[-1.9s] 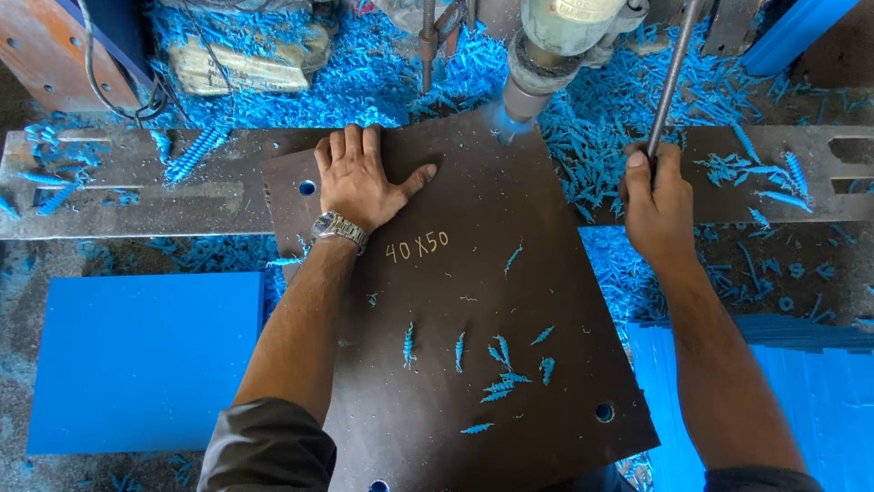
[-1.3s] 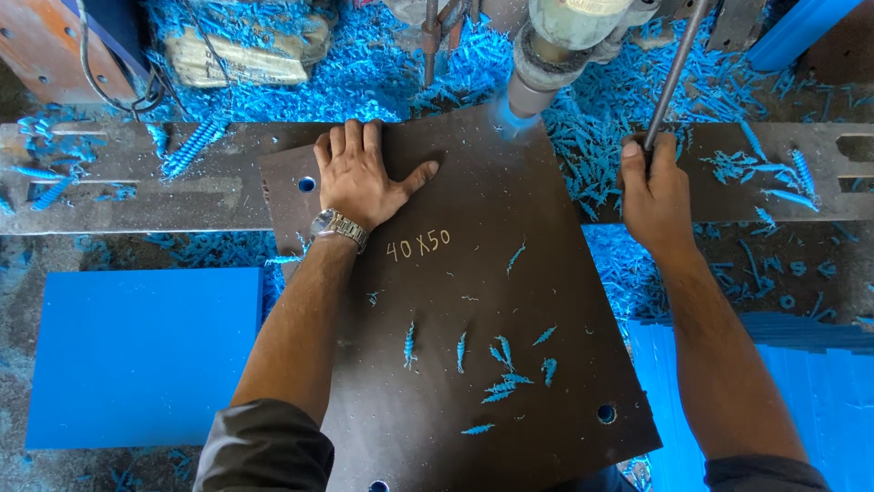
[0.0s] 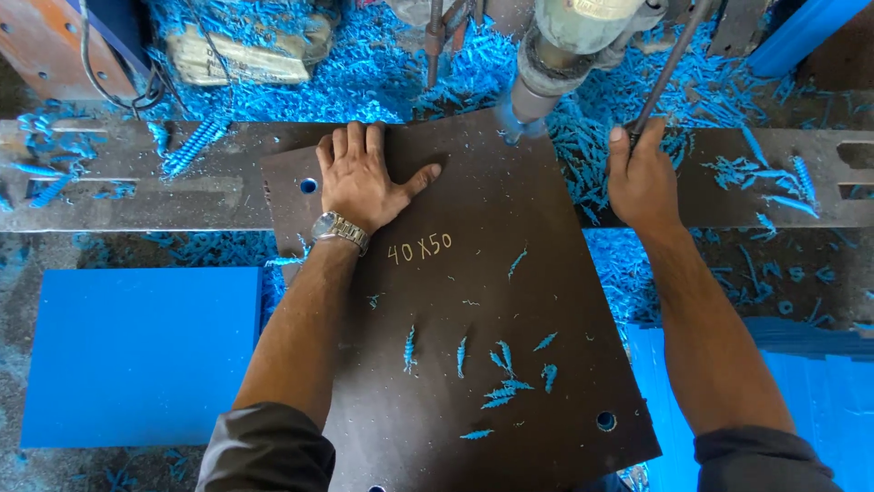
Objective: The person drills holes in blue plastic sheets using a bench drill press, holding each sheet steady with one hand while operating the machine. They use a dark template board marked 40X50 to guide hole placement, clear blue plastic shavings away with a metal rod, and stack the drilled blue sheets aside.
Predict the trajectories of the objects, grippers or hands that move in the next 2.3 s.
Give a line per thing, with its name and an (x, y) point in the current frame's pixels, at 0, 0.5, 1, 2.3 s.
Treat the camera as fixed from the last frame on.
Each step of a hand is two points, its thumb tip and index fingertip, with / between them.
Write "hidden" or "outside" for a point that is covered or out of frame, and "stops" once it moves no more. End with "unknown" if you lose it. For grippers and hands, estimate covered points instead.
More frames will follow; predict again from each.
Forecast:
drill press feed lever: (666, 74) (668, 69) (663, 59) (660, 43)
right hand: (618, 132)/(640, 127) (620, 118)/(656, 106) (613, 107)/(653, 96) (611, 79)/(665, 52)

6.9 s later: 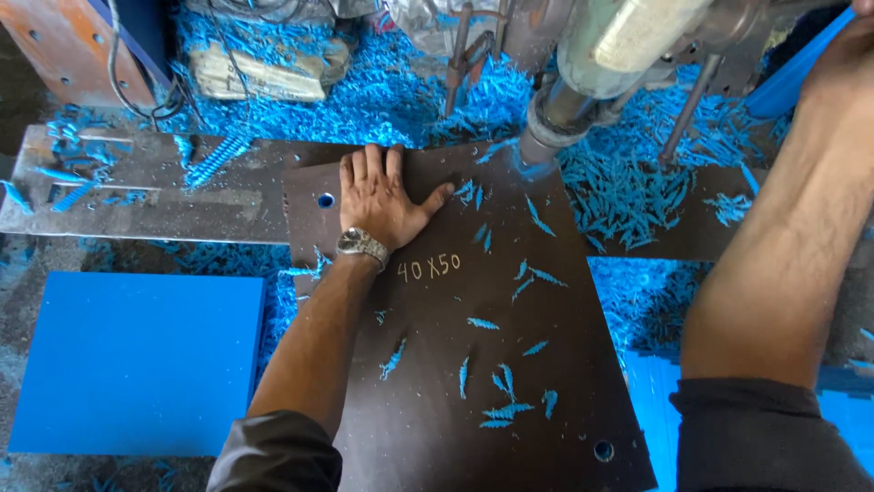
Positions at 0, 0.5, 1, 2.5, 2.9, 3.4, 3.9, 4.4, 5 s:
dark template board marked 40X50: (462, 328) (460, 327) (458, 319) (389, 383) (389, 357) (452, 381) (479, 415) (471, 372) (479, 377)
drill press feed lever: hidden (806, 32) (736, 88) stops
left hand: (450, 185)/(393, 142) (451, 186)/(394, 131) (448, 185)/(391, 131) (328, 247)/(255, 206) (283, 274)/(204, 250) (321, 363)/(246, 369) (325, 460)/(268, 488) (350, 279)/(321, 257) (342, 181)/(335, 173)

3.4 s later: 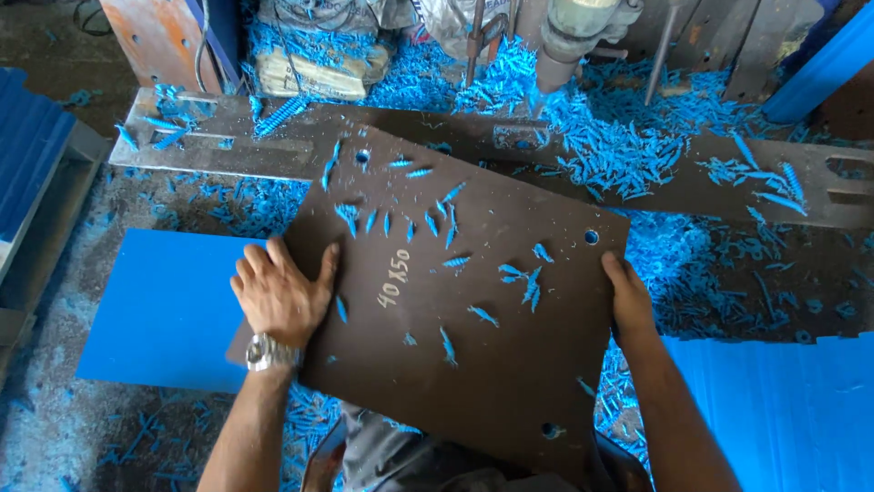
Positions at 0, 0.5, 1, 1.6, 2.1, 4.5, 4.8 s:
dark template board marked 40X50: (440, 298) (460, 324) (462, 322) (469, 324) (462, 324) outside (806, 256)
left hand: (335, 252)/(277, 252) (328, 329)/(280, 346) (364, 193)/(344, 174) (367, 140)/(362, 136) (285, 247)/(273, 247) (478, 326)/(474, 305) (428, 317)/(419, 298)
right hand: (611, 257)/(601, 253) (621, 270)/(611, 271) (616, 268)/(614, 272) (622, 270)/(621, 275) (616, 284)/(628, 300) outside outside

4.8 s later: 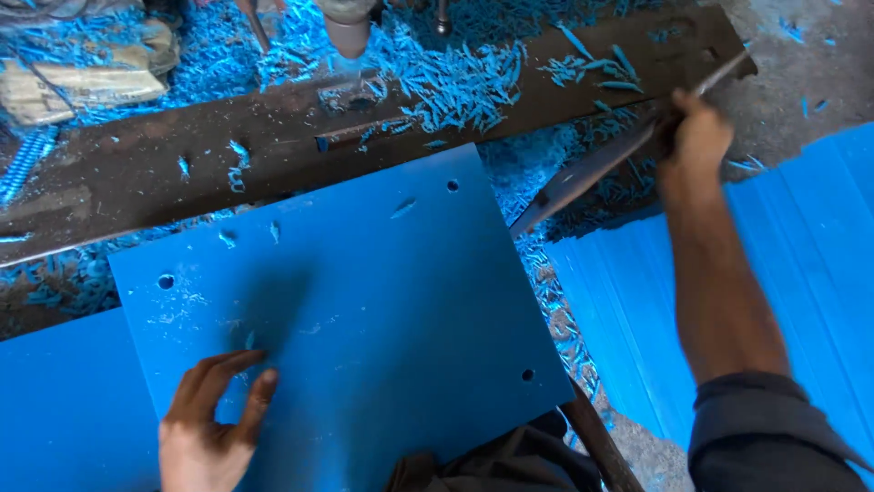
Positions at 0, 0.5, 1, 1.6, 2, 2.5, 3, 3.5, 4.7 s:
dark template board marked 40X50: (621, 150) (568, 164) (561, 167) (528, 167) stops
blue plastic sheet with corner holes: (341, 339) (346, 321) (348, 328) (361, 317) (339, 320) stops
left hand: (266, 372)/(250, 356) (325, 342)/(315, 327) (381, 347)/(369, 322) (333, 233)/(295, 193) (92, 391)/(67, 392) (135, 281)/(128, 263) (152, 265)/(153, 258) (126, 288)/(106, 277) (126, 282)/(101, 283)
right hand: (681, 91)/(682, 96) (607, 115)/(606, 122) (598, 104)/(595, 111) (428, 223)/(440, 210) (406, 229)/(417, 225) (418, 221)/(432, 223) stops

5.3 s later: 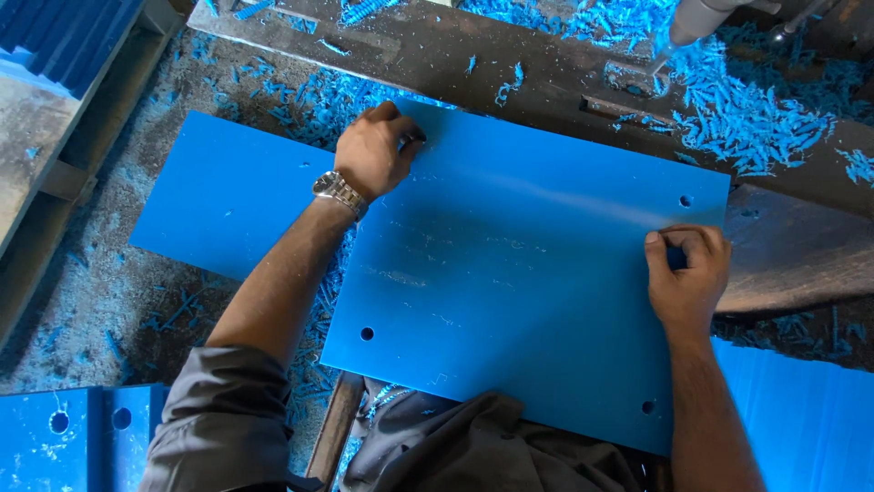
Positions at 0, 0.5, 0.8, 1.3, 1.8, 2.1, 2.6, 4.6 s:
blue plastic sheet with corner holes: (527, 279) (525, 279) (525, 281) (527, 279) (525, 280) (522, 279) (522, 278) outside
left hand: (416, 144)/(411, 137) (396, 116)/(392, 97) (416, 140)/(412, 130) (416, 130)/(415, 126) (423, 147)/(420, 134) (413, 106)/(404, 101) (418, 131)/(419, 125) (640, 340)/(651, 327)
right hand: (652, 237)/(659, 247) (651, 238)/(660, 251) (649, 238)/(659, 250) (651, 237)/(658, 250) (650, 240)/(659, 248) (650, 240)/(659, 248) (651, 239)/(658, 250) outside

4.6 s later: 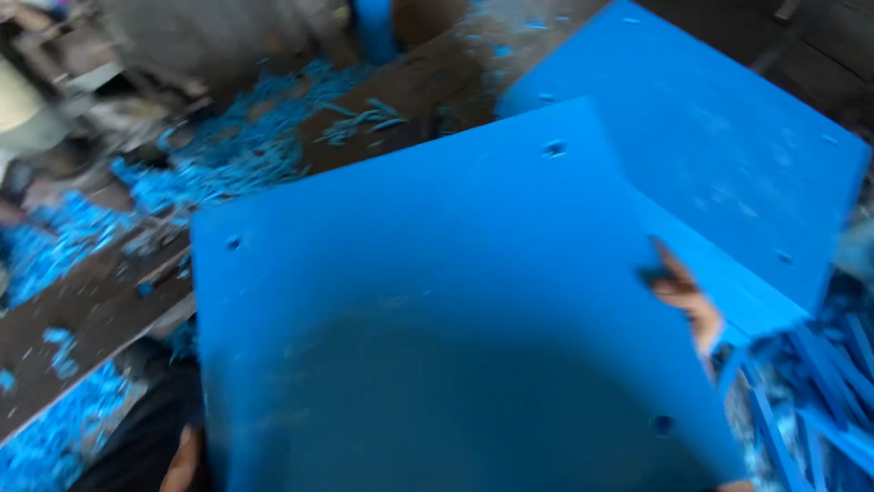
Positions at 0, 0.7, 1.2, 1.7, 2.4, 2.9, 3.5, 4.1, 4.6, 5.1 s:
blue plastic sheet with corner holes: (444, 335) (734, 246) (726, 178) (761, 147) (759, 126) (738, 147) hidden hidden hidden hidden
left hand: (234, 456)/(274, 413) (508, 150)/(531, 165) (456, 90)/(505, 104) (602, 197)/(542, 134) (595, 156)/(555, 97) (485, 229)/(479, 209) outside outside outside outside

